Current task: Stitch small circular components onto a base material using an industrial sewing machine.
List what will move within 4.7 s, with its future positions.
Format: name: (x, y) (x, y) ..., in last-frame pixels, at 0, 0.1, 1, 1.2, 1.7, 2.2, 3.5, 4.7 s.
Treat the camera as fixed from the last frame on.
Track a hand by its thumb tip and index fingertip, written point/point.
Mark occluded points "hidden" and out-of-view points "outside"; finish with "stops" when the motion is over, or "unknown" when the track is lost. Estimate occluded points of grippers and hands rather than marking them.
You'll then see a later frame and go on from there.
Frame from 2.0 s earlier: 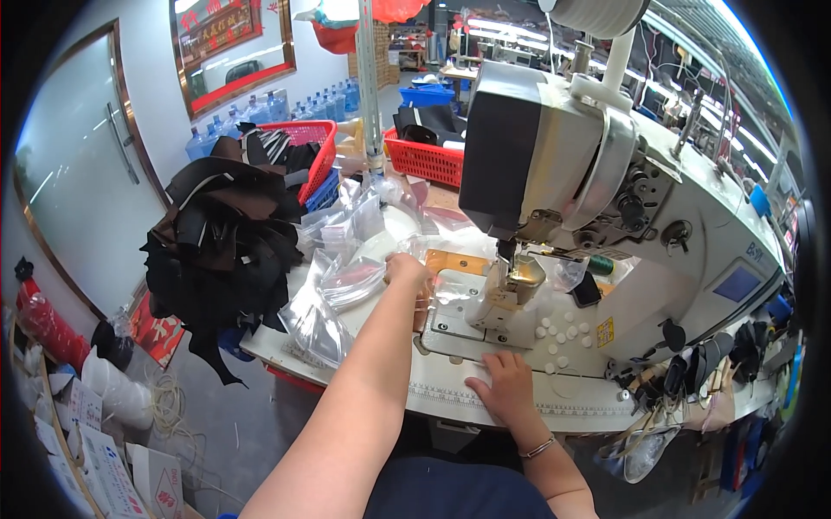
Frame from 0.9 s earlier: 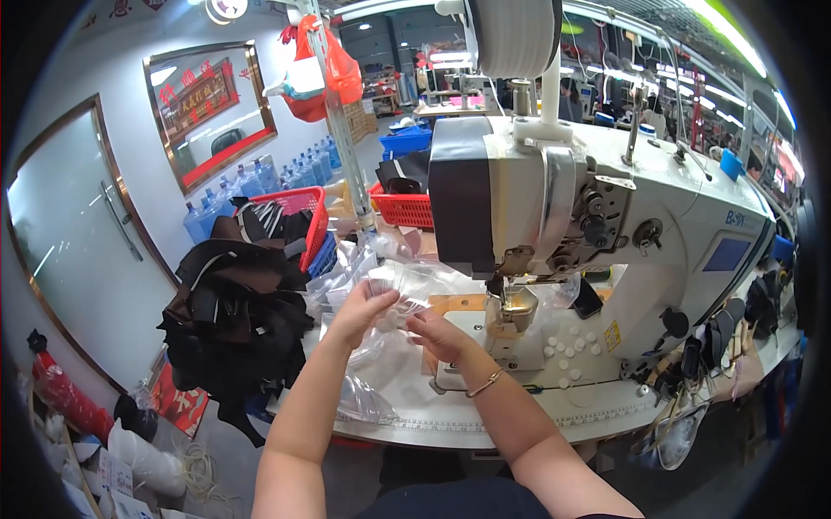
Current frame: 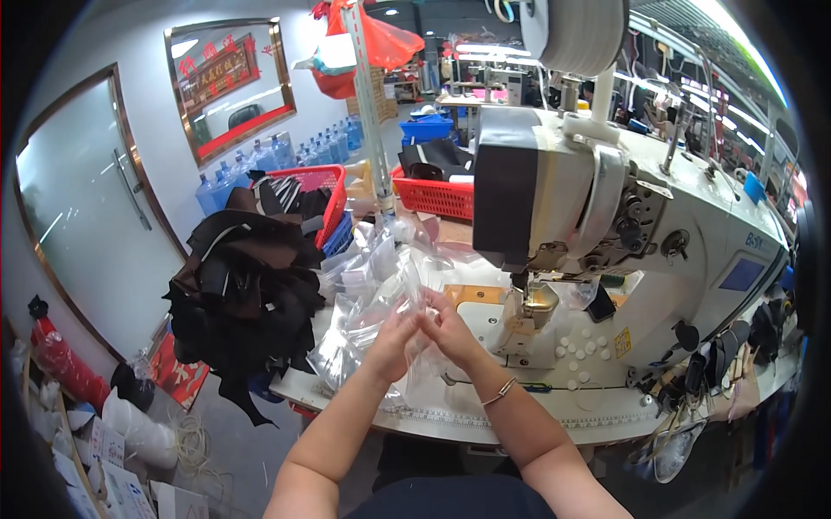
clear plastic bag: (410, 309) (411, 310) (390, 327) (398, 336) (407, 340) (406, 276) (443, 309) (443, 309)
small transparent plastic piece: hidden hidden hidden hidden (424, 325) (459, 315) hidden (480, 388)
left hand: (412, 309)/(417, 292) (410, 314)/(416, 298) (399, 336)/(407, 314) (413, 358)/(411, 316) (424, 369)/(436, 337) (412, 265)/(417, 254) (362, 362)/(369, 349) (466, 403)/(467, 395)
right hand: (419, 316)/(425, 291) (422, 315)/(426, 288) (406, 334)/(414, 305) (394, 337)/(418, 284) (410, 332)/(433, 288) (442, 327)/(455, 300) (595, 380)/(598, 376) (479, 401)/(474, 399)

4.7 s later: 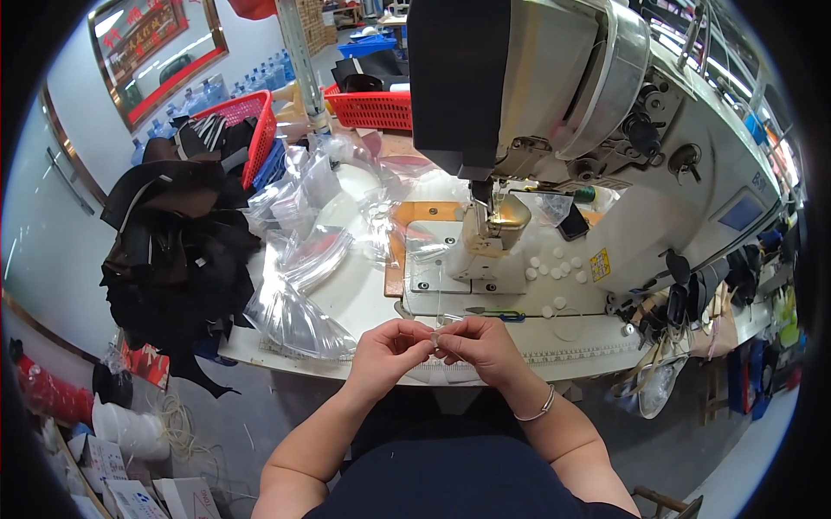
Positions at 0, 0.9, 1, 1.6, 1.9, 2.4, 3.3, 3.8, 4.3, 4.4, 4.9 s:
small transparent plastic piece: (444, 324) (435, 331) (435, 331) (443, 316) (445, 312) (461, 310) (460, 309) (453, 270) (443, 251) (455, 249) (470, 241)
small white disc: (435, 340) (433, 341) (433, 341) (440, 329) (444, 328) (449, 324) (446, 318) (447, 274) (443, 255) (453, 247) (480, 222)
left hand: (430, 344)/(429, 334) (428, 345)/(423, 337) (428, 345)/(422, 336) (434, 334)/(434, 331) (437, 333)/(439, 329) (441, 333)/(443, 328) (442, 312)/(443, 316) (442, 278)/(439, 278) (435, 247)/(429, 251) (445, 235)/(439, 242) (476, 214)/(473, 216)
right hand: (444, 339)/(438, 337) (450, 341)/(440, 333) (449, 342)/(440, 333) (452, 333)/(460, 312) (460, 329)/(461, 314) (465, 328)/(472, 315) (466, 322)/(478, 308) (522, 263)/(515, 262) (517, 243)/(516, 253) (525, 235)/(523, 245) (552, 236)/(552, 247)

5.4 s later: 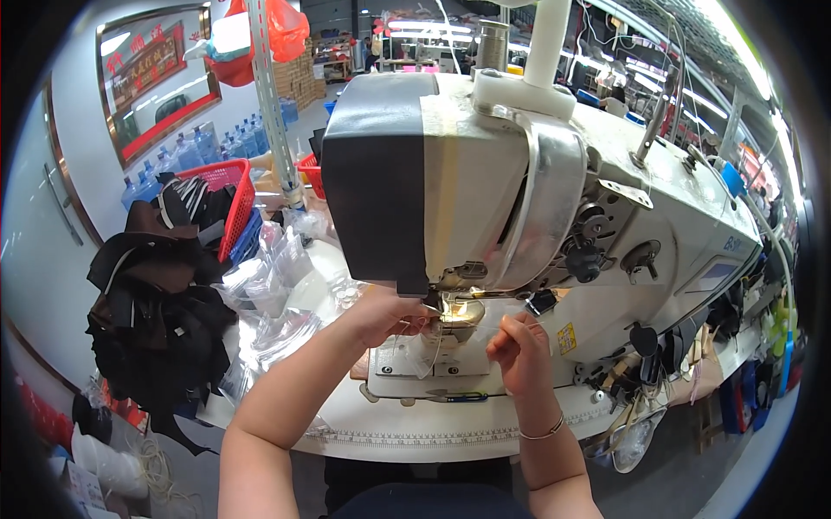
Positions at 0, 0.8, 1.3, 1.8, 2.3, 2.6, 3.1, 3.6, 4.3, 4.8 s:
left hand: (428, 307)/(432, 310) (427, 300)/(430, 307) (426, 307)/(430, 309) (429, 307)/(427, 311) (423, 306)/(421, 317) (423, 306)/(422, 287) (430, 306)/(433, 291) (433, 313)/(428, 307) (424, 305)/(432, 292) (426, 303)/(435, 287)

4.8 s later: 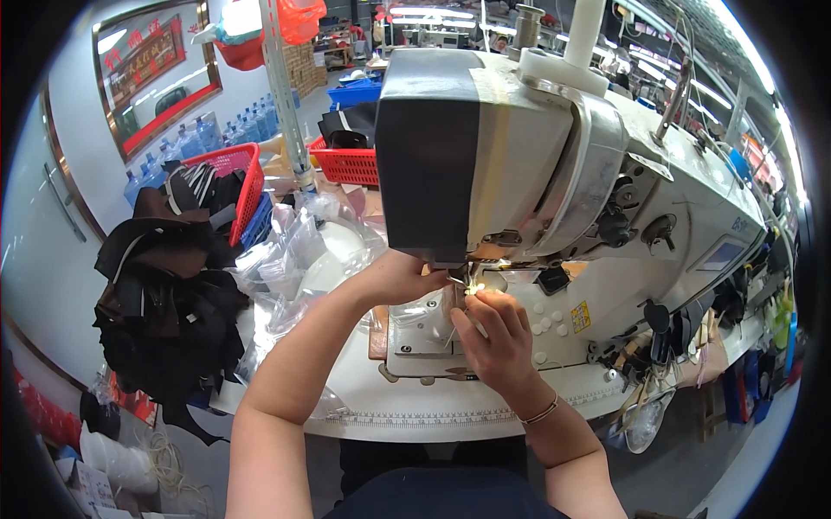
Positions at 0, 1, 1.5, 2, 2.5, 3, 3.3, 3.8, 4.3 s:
small transparent plastic piece: (441, 301) (464, 301) (463, 303) (453, 289) (455, 295) (465, 300) (459, 301) stops
left hand: (448, 280)/(456, 264) (452, 292)/(453, 295) (458, 290)/(451, 301) (441, 266)/(435, 256) (463, 300)/(457, 289) (464, 294)/(450, 303) (449, 279)/(452, 279) (447, 287)/(446, 292) (449, 291)/(448, 293)
right hand: (467, 325)/(465, 312) (501, 326)/(498, 315) (511, 301)/(507, 298) (518, 291)/(510, 288) (486, 339)/(487, 315) (511, 305)/(500, 295) (512, 299)/(498, 290) (509, 308)/(513, 307) (505, 308)/(502, 325)

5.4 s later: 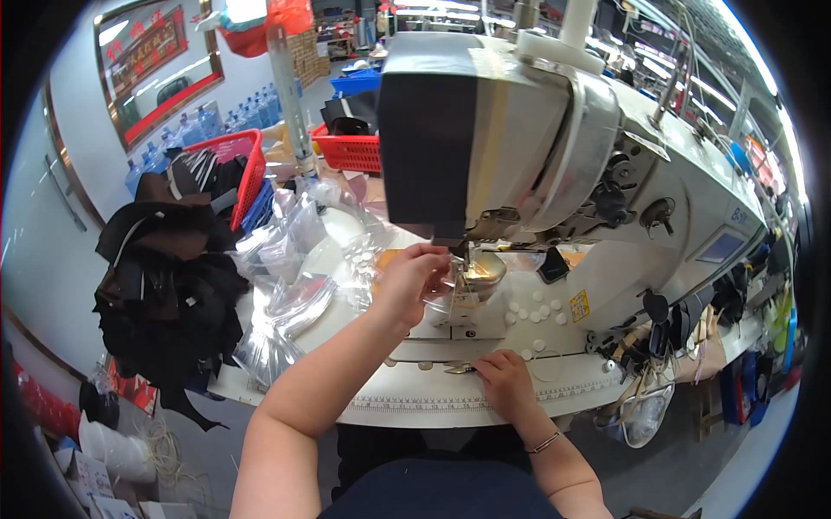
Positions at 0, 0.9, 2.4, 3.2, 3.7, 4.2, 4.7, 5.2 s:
small transparent plastic piece: (452, 279) (462, 278) (355, 306) (373, 349) (384, 376) (387, 375) (401, 406) (391, 388)
small white disc: (456, 263) (462, 267) hidden hidden (389, 377) (393, 376) (399, 399) (397, 388)
yellow-green thread snips: (467, 368) (471, 369) (409, 339) (491, 394) (414, 377) (414, 376) (440, 392) (449, 384)
left hand: (443, 255)/(443, 250) (450, 266)/(451, 264) (349, 313)/(343, 291) (382, 392)/(391, 391) (381, 397)/(391, 401) (385, 397)/(391, 401) (389, 404)/(393, 417) (388, 402)/(387, 411)
right hand: (483, 377)/(477, 366) (487, 376)/(481, 363) (419, 348)/(420, 320) (478, 400)/(498, 370) (421, 390)/(422, 370) (426, 385)/(427, 369) (409, 400)/(416, 383) (431, 377)/(432, 372)

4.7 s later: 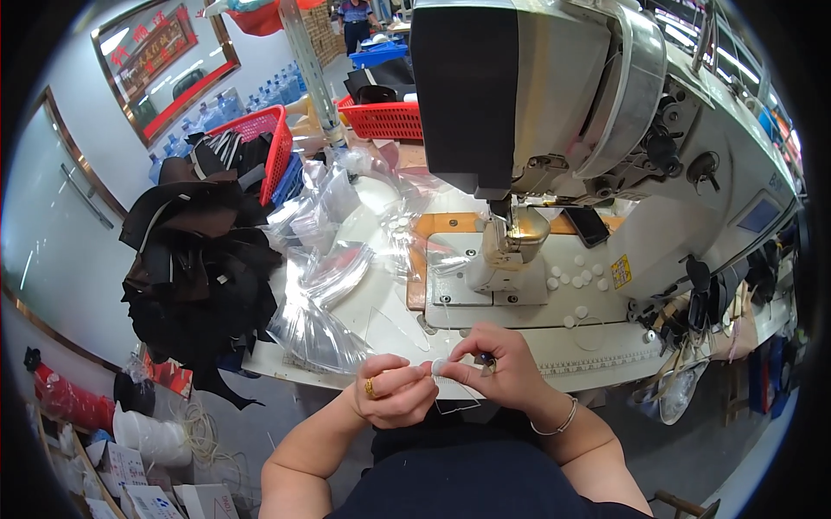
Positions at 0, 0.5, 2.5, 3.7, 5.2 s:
small transparent plastic piece: (441, 376) (431, 357) hidden hidden hidden
small white disc: (569, 320) (569, 320) (584, 310) (543, 319) (460, 354)
yellow-green thread snips: (483, 359) (496, 351) (638, 339) stops
left hand: (429, 374)/(433, 388) (427, 372)/(427, 382) outside (533, 336)/(535, 318) (454, 353)/(464, 353)
right hand: (450, 369)/(456, 351) (472, 345)/(473, 339) (570, 329)/(570, 323) (543, 327)/(545, 318) (470, 356)/(472, 344)

